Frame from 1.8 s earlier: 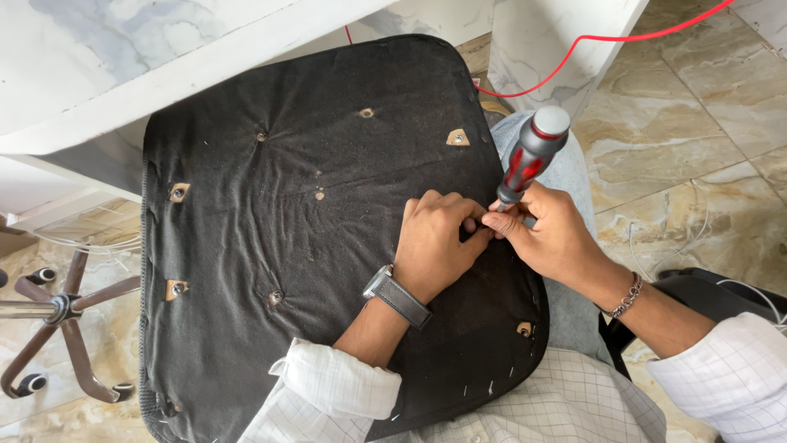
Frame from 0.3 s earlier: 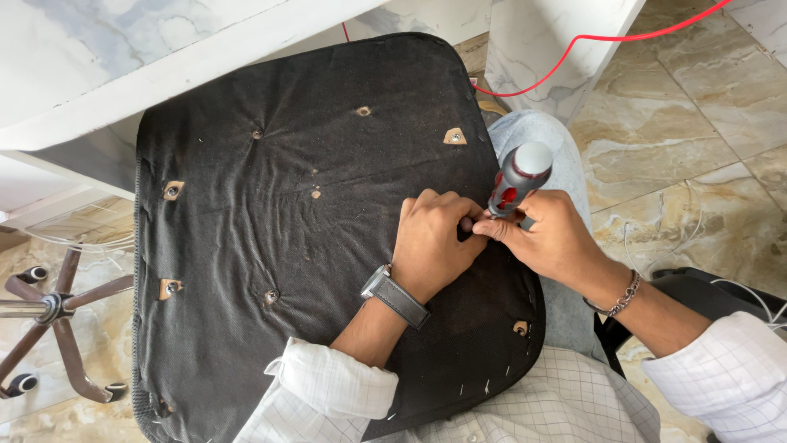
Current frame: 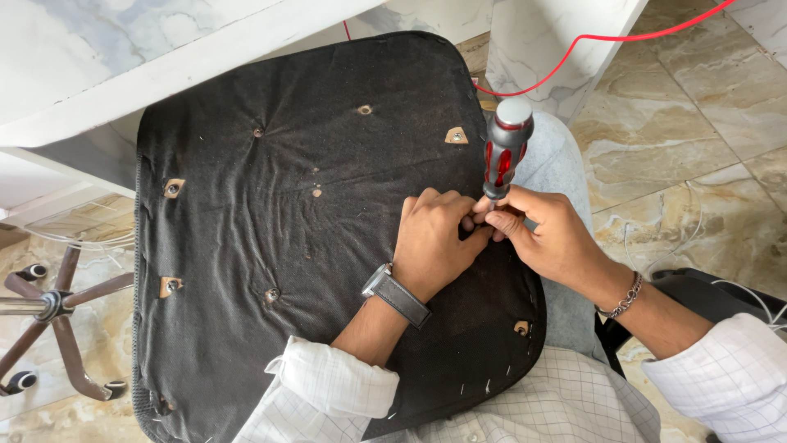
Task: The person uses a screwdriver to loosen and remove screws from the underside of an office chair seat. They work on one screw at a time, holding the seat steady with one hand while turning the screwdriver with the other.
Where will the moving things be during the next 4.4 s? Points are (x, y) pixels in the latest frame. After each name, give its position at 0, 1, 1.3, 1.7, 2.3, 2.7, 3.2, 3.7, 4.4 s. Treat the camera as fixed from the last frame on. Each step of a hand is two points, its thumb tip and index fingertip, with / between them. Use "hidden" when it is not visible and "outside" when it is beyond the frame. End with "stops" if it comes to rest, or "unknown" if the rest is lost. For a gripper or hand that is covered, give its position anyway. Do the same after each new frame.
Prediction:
red and grey screwdriver: (503, 162) (532, 163) (533, 168) (516, 172) (517, 182) (487, 164) (512, 154) (509, 179) (492, 169)

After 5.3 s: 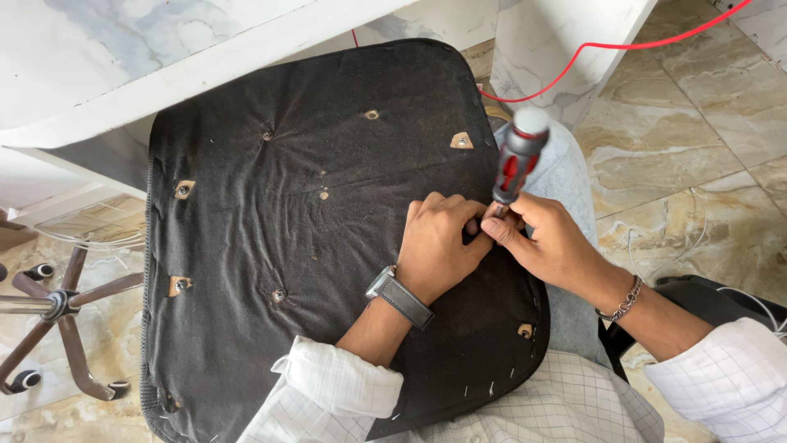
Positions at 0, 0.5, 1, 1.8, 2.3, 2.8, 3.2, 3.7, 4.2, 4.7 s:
red and grey screwdriver: (515, 169) (573, 189) (578, 177) (562, 158) (443, 188) (409, 212) (394, 217) (383, 253) (379, 246) (395, 239)
black fabric chair seat: (339, 234) (339, 234) (339, 234) (339, 234) (339, 234) (346, 248) (400, 233) (408, 232) (375, 233) (375, 233)
left hand: (488, 234)/(487, 219) (489, 236)/(487, 222) (494, 233)/(486, 224) (494, 237)/(489, 230) (227, 234)/(196, 215) (223, 252)/(164, 235) (284, 272)/(224, 255) (258, 282)/(231, 303) (278, 277)/(235, 247) (403, 255)/(392, 231)
right hand: (483, 227)/(490, 227) (497, 213)/(498, 231) (509, 203)/(509, 225) (511, 204)/(509, 223) (468, 228)/(476, 230) (441, 244)/(456, 237) (435, 246)/(449, 237) (418, 273)/(440, 253) (419, 241)/(438, 236) (423, 246)/(423, 223)

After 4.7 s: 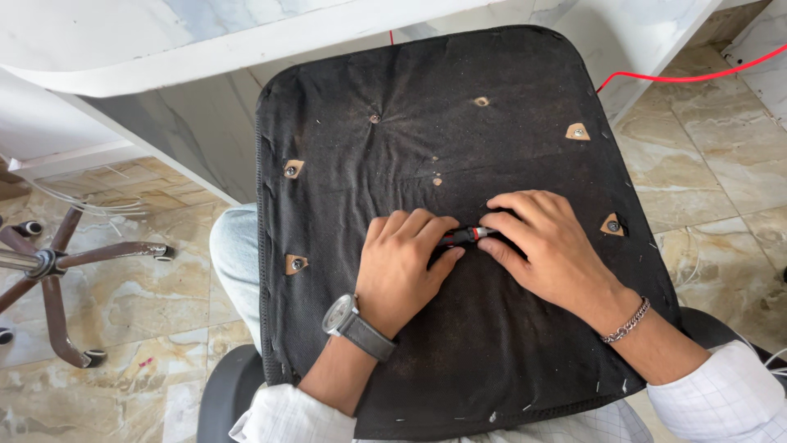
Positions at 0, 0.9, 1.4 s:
left hand: (463, 252)/(455, 227) (422, 232)/(417, 267) (435, 218)/(411, 262)
right hand: (482, 246)/(485, 223) (567, 214)/(572, 261) (548, 210)/(569, 263)

